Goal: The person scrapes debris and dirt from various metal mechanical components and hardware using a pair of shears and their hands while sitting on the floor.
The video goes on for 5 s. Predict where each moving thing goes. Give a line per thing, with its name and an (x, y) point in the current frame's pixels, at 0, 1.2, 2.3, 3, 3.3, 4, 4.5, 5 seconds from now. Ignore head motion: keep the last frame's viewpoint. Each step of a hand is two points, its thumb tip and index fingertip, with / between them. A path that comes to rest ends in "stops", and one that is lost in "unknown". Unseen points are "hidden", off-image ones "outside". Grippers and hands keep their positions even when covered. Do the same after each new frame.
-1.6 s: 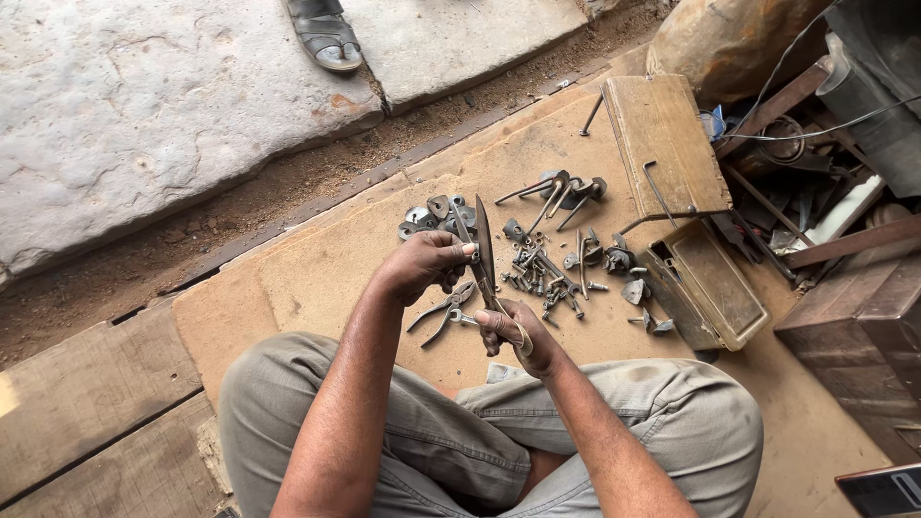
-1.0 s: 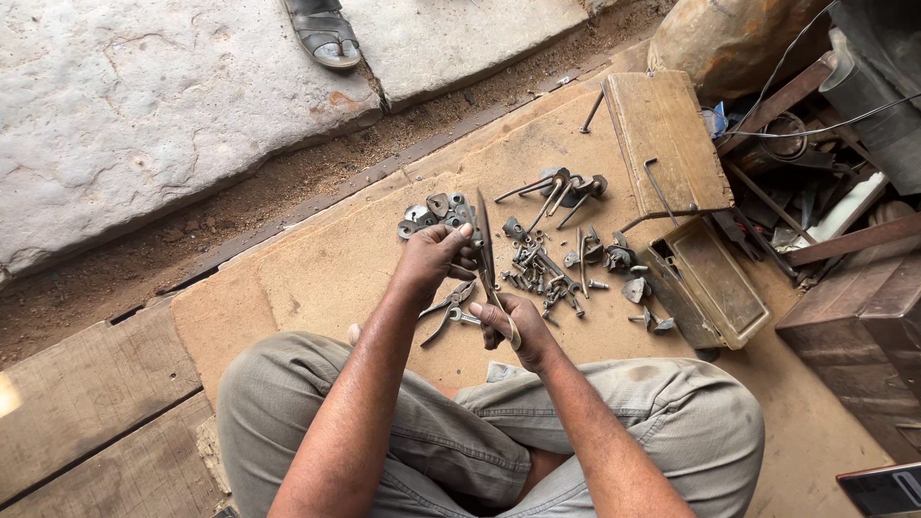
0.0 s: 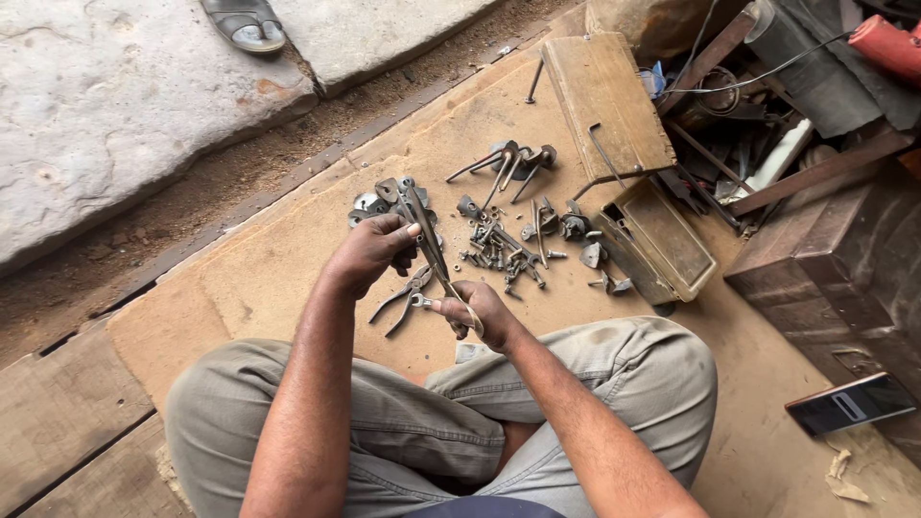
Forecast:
large metal shears: (436, 262) (448, 253) (420, 243) (408, 245) (396, 246) (406, 254) (418, 247) (416, 253)
left hand: (418, 228)/(419, 241) (427, 218)/(426, 222) (416, 228)/(410, 224) (425, 227)/(405, 212) (400, 220)/(387, 213) (408, 222)/(394, 220) (397, 225)/(390, 222) (407, 245)/(404, 246)
right hand: (434, 305)/(449, 314) (437, 292)/(451, 303) (415, 288)/(428, 303) (392, 305)/(412, 310) (413, 287)/(418, 278) (405, 299)/(409, 303) (425, 290)/(433, 301) (407, 295)/(431, 311)

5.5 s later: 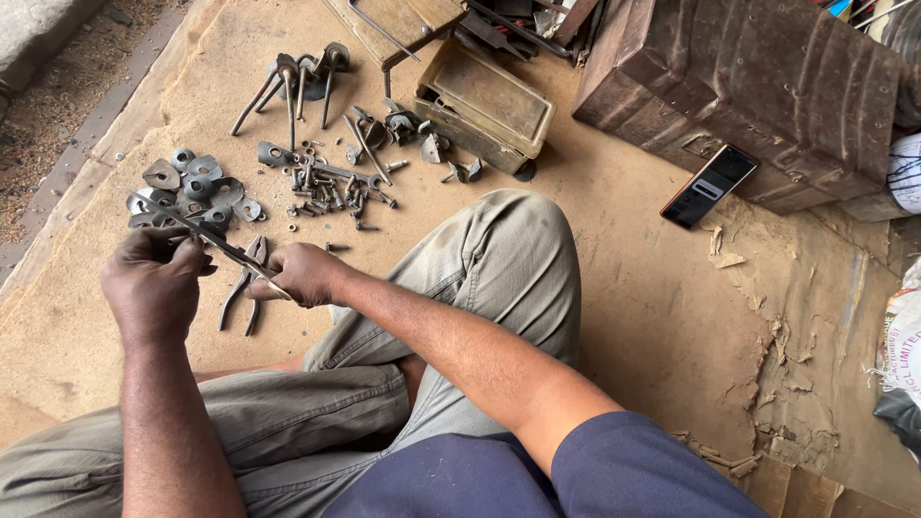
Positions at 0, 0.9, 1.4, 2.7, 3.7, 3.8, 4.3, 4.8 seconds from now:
large metal shears: (219, 245) (181, 247) (191, 255) (181, 247) (201, 276) (196, 277) (207, 259) (195, 243)
small metal fastener: hidden hidden hidden hidden hidden hidden (185, 234) (157, 230)
left hand: (191, 239)/(189, 237) (169, 241)/(168, 238) (165, 245)/(169, 242) (156, 241)/(153, 239) (160, 246)/(158, 238) (146, 245)/(137, 236) (185, 236)/(180, 238) (159, 235)/(149, 231)
right hand: (244, 298)/(278, 290) (300, 225)/(296, 211) (641, 218)/(668, 208) (561, 106)/(558, 102) (230, 278)/(219, 290) (228, 290)/(224, 299) (224, 314)/(218, 307) (209, 270)/(239, 300)

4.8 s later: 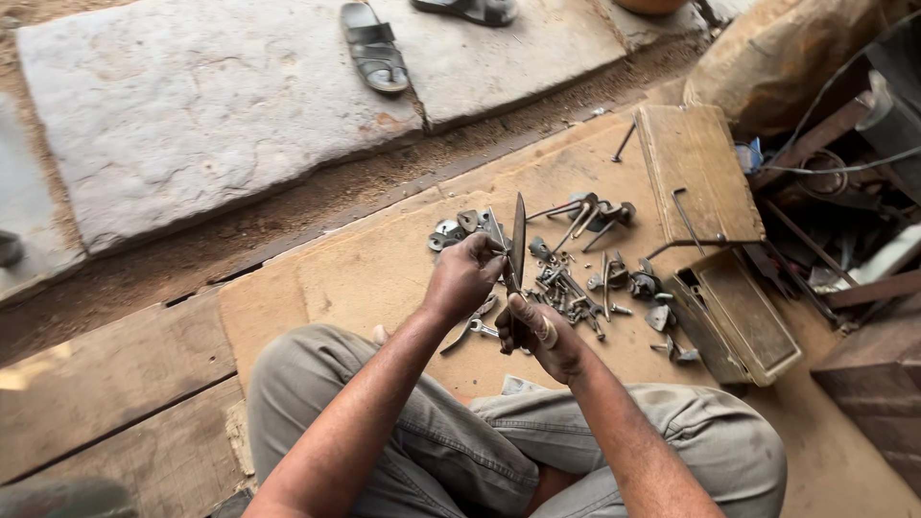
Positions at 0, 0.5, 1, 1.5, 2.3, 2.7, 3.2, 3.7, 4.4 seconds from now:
large metal shears: (515, 276) (517, 281) (503, 280) (615, 242) (737, 242) (734, 235) (702, 235) (560, 264) (517, 280)
grey metal bracket with bolt: (616, 273) (616, 273) (616, 273) (616, 273) (616, 273) (624, 253) (597, 253) (491, 237) (502, 253)
left hand: (503, 258)/(498, 252) (506, 266)/(501, 261) (484, 257)/(483, 258) (491, 268)/(487, 263) (597, 283)/(587, 272) (640, 269)/(638, 255) (597, 252)/(604, 246) (498, 245)/(497, 225) (504, 261)/(500, 243)
right hand: (518, 300)/(502, 327) (501, 312)/(509, 324) (492, 312)/(505, 327) (596, 285)/(630, 302) (704, 272)/(728, 295) (702, 263)/(725, 290) (675, 267)/(697, 293) (549, 291)/(541, 304) (513, 304)/(505, 331)

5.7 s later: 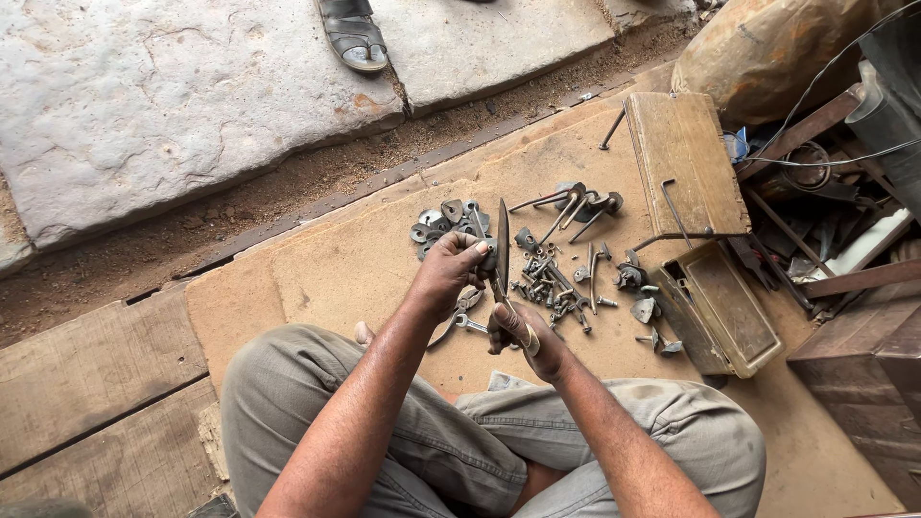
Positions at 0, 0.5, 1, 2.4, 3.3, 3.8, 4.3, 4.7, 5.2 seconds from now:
left hand: (483, 243)/(481, 248) (479, 238)/(478, 239) (483, 243)/(480, 241) (489, 252)/(489, 262) (488, 247)/(483, 262) (484, 244)/(477, 257) (476, 234)/(475, 238) (498, 255)/(492, 253) (485, 245)/(483, 259)
right hand: (502, 307)/(495, 329) (484, 319)/(495, 331) (492, 314)/(499, 329) (504, 306)/(498, 327) (495, 311)/(496, 329) stops

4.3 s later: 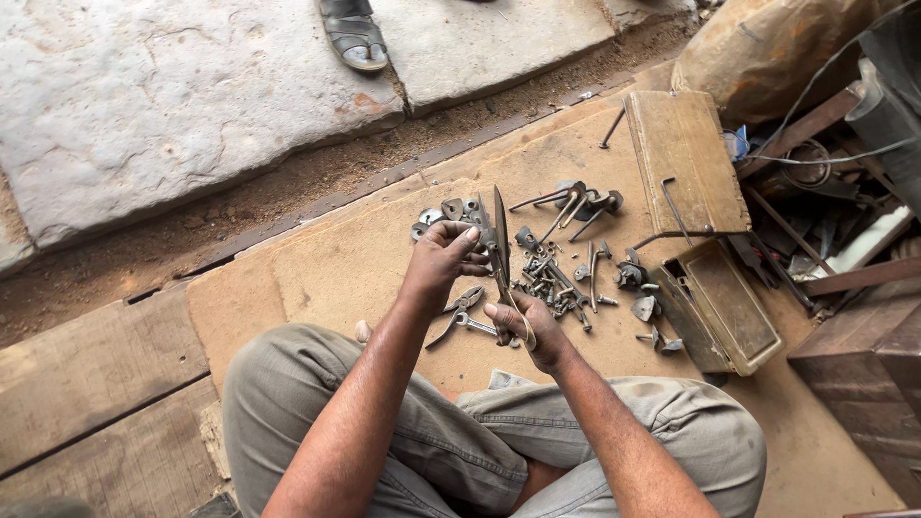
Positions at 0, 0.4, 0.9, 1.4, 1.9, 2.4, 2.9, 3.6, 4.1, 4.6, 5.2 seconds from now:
large metal shears: (502, 269) (507, 268) (502, 271) (500, 276) (493, 275) (501, 264) (501, 271) (499, 270) (497, 268) (495, 272) (479, 270)
grey metal bracket with bolt: (485, 239) (495, 254) (488, 251) (486, 257) (476, 245) (490, 248) (488, 249) (485, 252) (481, 250) (482, 258) (472, 255)
left hand: (474, 230)/(474, 234) (497, 251)/(491, 249) (484, 241)/(482, 255) (488, 252)/(485, 262) (473, 234)/(473, 249) (492, 249)/(489, 248) (491, 258)/(480, 256) (487, 259)/(484, 252) (488, 253)/(483, 245) (487, 264)/(481, 264) (472, 257)/(470, 264)

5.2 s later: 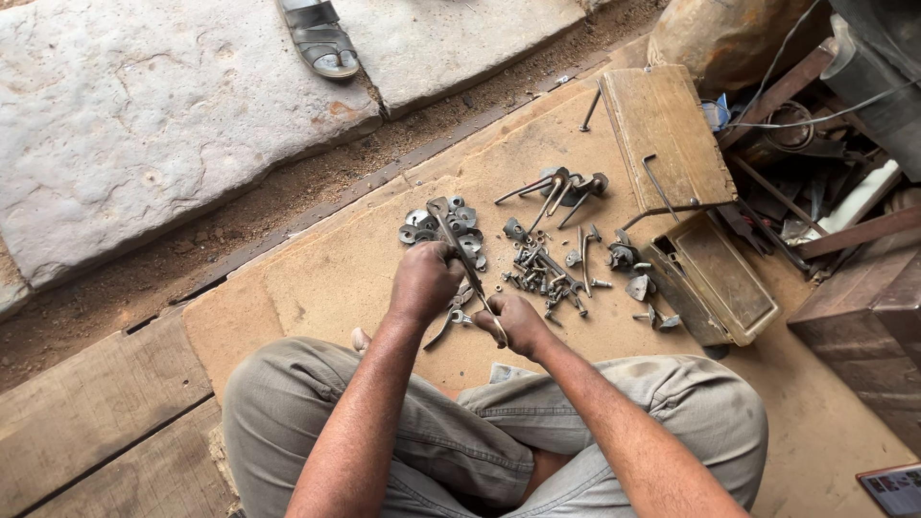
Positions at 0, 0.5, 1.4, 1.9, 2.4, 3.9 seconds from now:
large metal shears: (468, 269) (499, 267) (702, 213) (738, 212) (649, 220) (486, 287)
dark metal bracket with bolt: (648, 317) (648, 317) (648, 317) (649, 313) (565, 267) (469, 243)
left hand: (458, 257)/(458, 265) (452, 250)/(452, 247) (583, 289)/(576, 279) (666, 315)/(680, 309) (580, 261)/(583, 270) (468, 250)/(462, 233)
right hand: (473, 317)/(490, 327) (483, 291)/(496, 305) (684, 254)/(704, 269) (711, 241)/(727, 260) (636, 259)/(658, 271) (487, 311)/(479, 344)

